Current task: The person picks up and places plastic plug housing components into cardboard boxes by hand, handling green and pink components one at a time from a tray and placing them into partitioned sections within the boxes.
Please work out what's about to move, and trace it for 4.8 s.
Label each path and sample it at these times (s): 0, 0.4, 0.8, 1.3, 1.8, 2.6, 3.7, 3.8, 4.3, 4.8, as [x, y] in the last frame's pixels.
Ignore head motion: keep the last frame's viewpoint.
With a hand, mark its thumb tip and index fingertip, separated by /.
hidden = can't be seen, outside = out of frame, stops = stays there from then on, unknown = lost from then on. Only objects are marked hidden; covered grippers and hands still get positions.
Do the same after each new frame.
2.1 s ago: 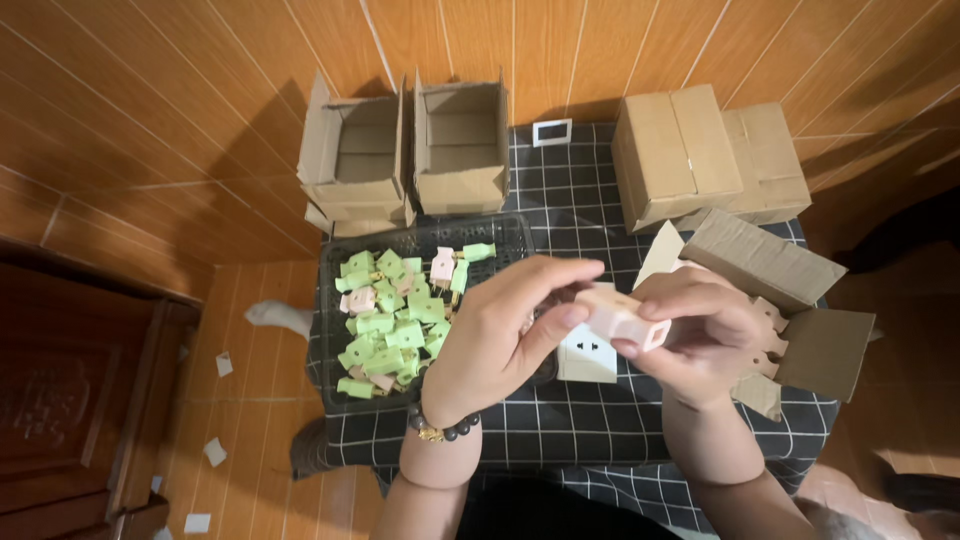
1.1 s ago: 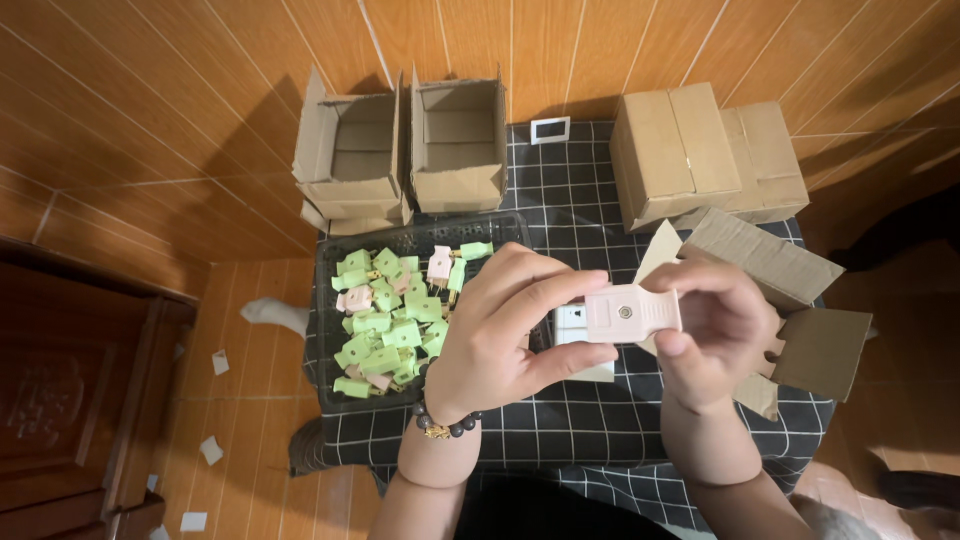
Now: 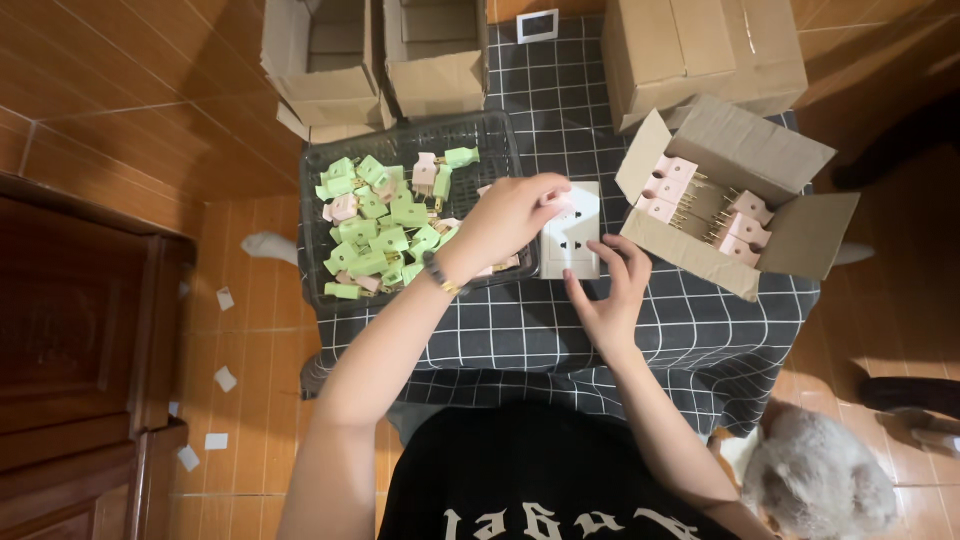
pink plastic plug: [557, 202] [563, 197] [570, 191] [579, 184] [584, 198] [591, 221] [758, 194] stops
pink plastic plug: [425, 171] [425, 171] [425, 171] [425, 171] [425, 171] [425, 171] [425, 171] [425, 171] [425, 171] [433, 151]
left hand: [557, 211]/[573, 190] [576, 206]/[581, 204] [580, 198]/[581, 200] [594, 196]/[597, 176] [581, 232]/[586, 227] [599, 241]/[592, 215] [755, 197]/[732, 187] [771, 185]/[740, 193] [555, 135]/[537, 136] [442, 178]/[421, 168]
right hand: [567, 270]/[590, 245] [565, 266]/[596, 227] [563, 265]/[590, 227] [564, 266]/[587, 229] [563, 263]/[591, 229] [564, 272]/[593, 233] [581, 292]/[596, 265] stops

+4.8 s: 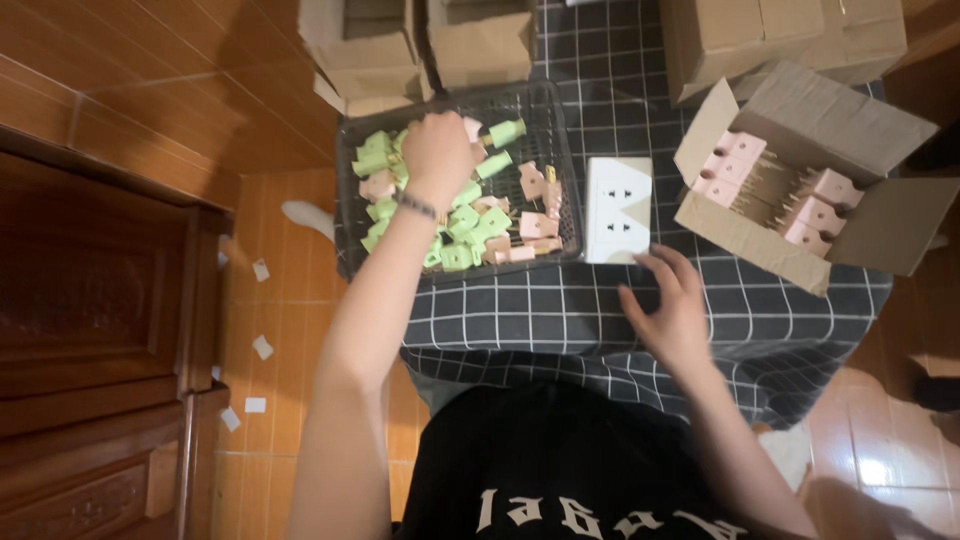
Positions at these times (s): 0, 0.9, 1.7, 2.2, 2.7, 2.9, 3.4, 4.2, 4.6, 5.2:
pink plastic plug: [470, 131] [685, 155] [687, 145] [672, 152] [644, 140] [651, 139] [659, 154] [624, 142] [634, 131] [618, 131]
left hand: [477, 159]/[456, 148] [637, 174]/[635, 123] [637, 176]/[629, 116] [634, 176]/[613, 151] [603, 161]/[600, 113] [619, 166]/[603, 114] [662, 181]/[655, 115] [634, 189]/[585, 138] [599, 154]/[603, 166] [583, 141]/[605, 92]
right hand: [621, 290]/[635, 258] [699, 194]/[725, 135] [710, 172]/[721, 121] [704, 197]/[693, 150] [666, 173]/[676, 125] [668, 167]/[679, 108] [663, 156]/[634, 112] [664, 194]/[655, 106] [678, 153]/[689, 57] [631, 180]/[696, 92]

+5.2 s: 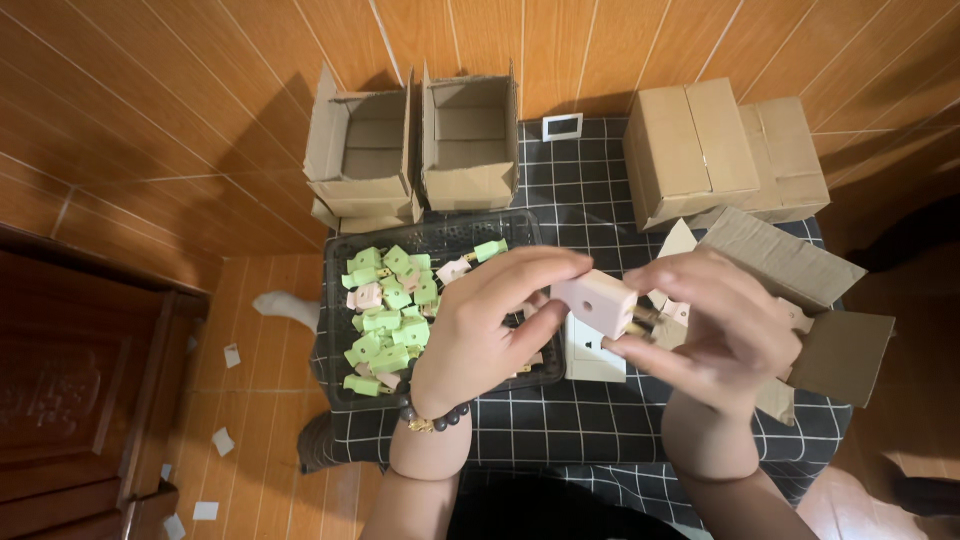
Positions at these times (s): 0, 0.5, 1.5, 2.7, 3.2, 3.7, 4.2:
pink plastic plug: [594, 301] [588, 295] [582, 318] [585, 307] [595, 304] [545, 304] [588, 310]
left hand: [563, 297]/[581, 267] [554, 288]/[565, 249] [595, 348]/[592, 315] [588, 349]/[551, 273] [580, 327]/[567, 280] [551, 347]/[535, 272] [575, 310]/[589, 297]
right hand: [607, 338]/[661, 277] [606, 337]/[628, 285] [577, 329]/[573, 269] [615, 325]/[616, 277] [613, 303]/[620, 269] [591, 348]/[608, 291] [580, 372]/[611, 340]

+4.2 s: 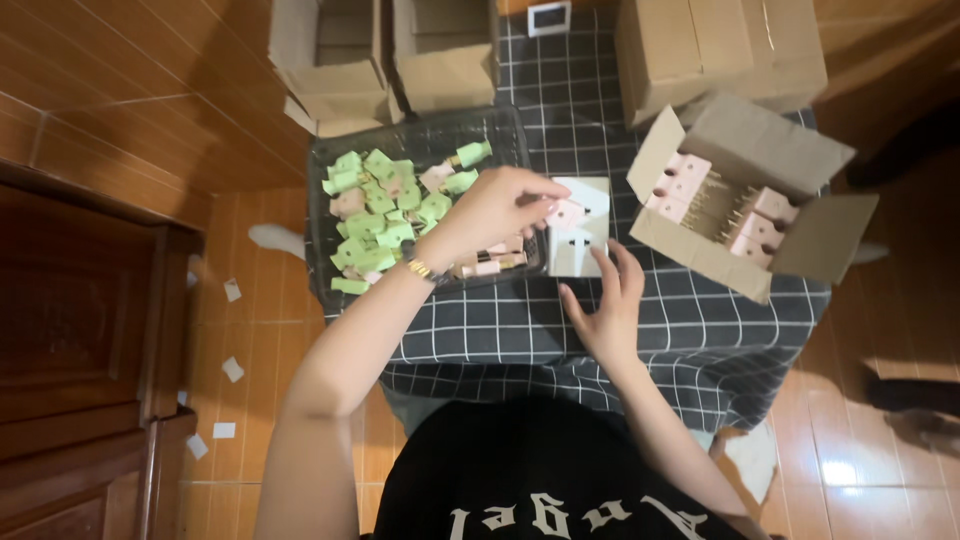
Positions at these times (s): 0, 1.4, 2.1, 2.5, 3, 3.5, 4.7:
pink plastic plug: [566, 213] [583, 174] hidden hidden hidden [578, 232] hidden
left hand: [553, 212]/[568, 200] [587, 190]/[579, 176] [578, 216]/[577, 219] [606, 232]/[594, 235] [586, 230]/[580, 231] [584, 242]/[578, 229] [720, 272]/[743, 256]
right hand: [563, 285]/[593, 250] [579, 276]/[584, 245] [588, 271]/[586, 246] [586, 273]/[603, 248] [586, 266]/[602, 238] [583, 270]/[600, 239] [714, 276]/[725, 259]

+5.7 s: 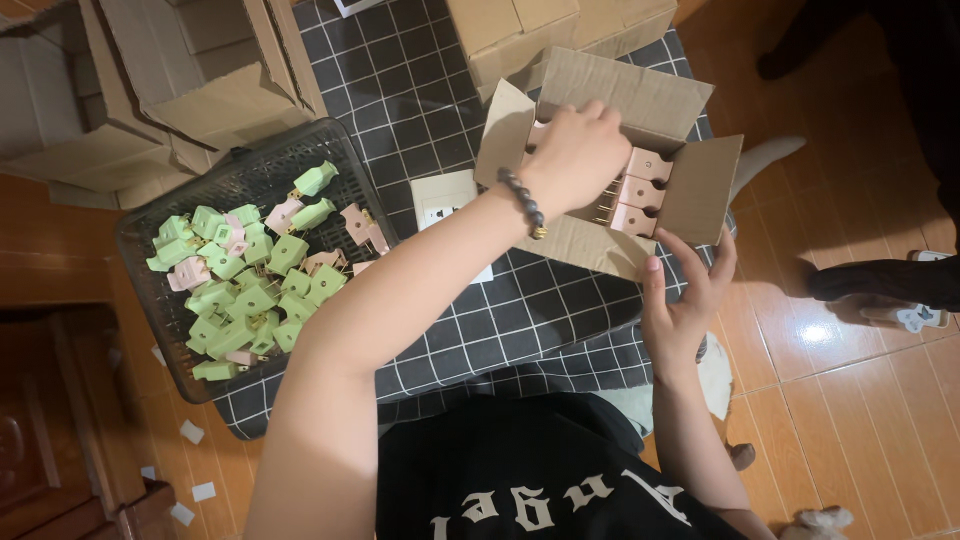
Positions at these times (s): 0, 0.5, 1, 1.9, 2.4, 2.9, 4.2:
white double socket box: [450, 219] [450, 219] [450, 219] [450, 219] [451, 227] [441, 142] [415, 159]
small cardboard box of pink plugs: [605, 171] [605, 171] [605, 171] [605, 171] [603, 183] [611, 192] [527, 269]
left hand: [595, 166]/[597, 158] [613, 158]/[608, 162] [611, 165]/[604, 164] [522, 170]/[519, 129] [466, 287]/[462, 194] [430, 222]/[454, 157] [527, 401]/[470, 307]
right hand: [656, 257]/[658, 236] [652, 257]/[659, 233] [653, 255]/[659, 230] [663, 259]/[679, 218] [648, 254]/[686, 206] [663, 252]/[699, 197] [596, 326]/[667, 246]

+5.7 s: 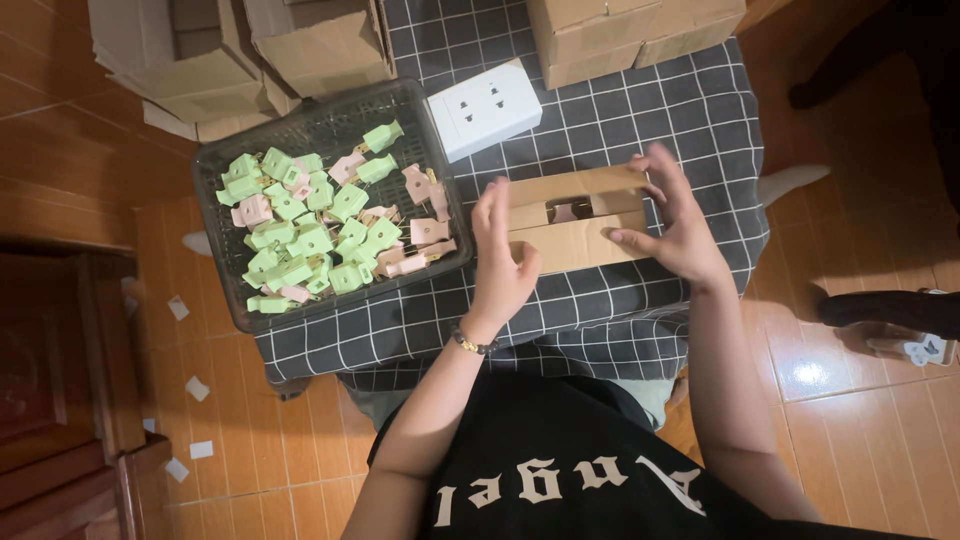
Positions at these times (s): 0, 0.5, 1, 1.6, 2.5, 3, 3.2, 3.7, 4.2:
small cardboard box of pink plugs: [578, 220] [575, 221] [607, 250] [610, 307] outside outside outside outside outside
left hand: [522, 248]/[506, 182] [556, 290]/[545, 221] [570, 311]/[586, 256] [551, 373]/[556, 312] [464, 326]/[450, 246] [463, 318]/[464, 263] [472, 324]/[473, 276] [204, 158]/[142, 93] [190, 112]/[124, 81]
right hand: [608, 240]/[646, 146] [613, 272]/[609, 207] [644, 300]/[647, 235] [700, 307]/[698, 296] outside outside/[706, 18] outside/[703, 31] [671, 163]/[660, 216] [675, 242]/[666, 259]

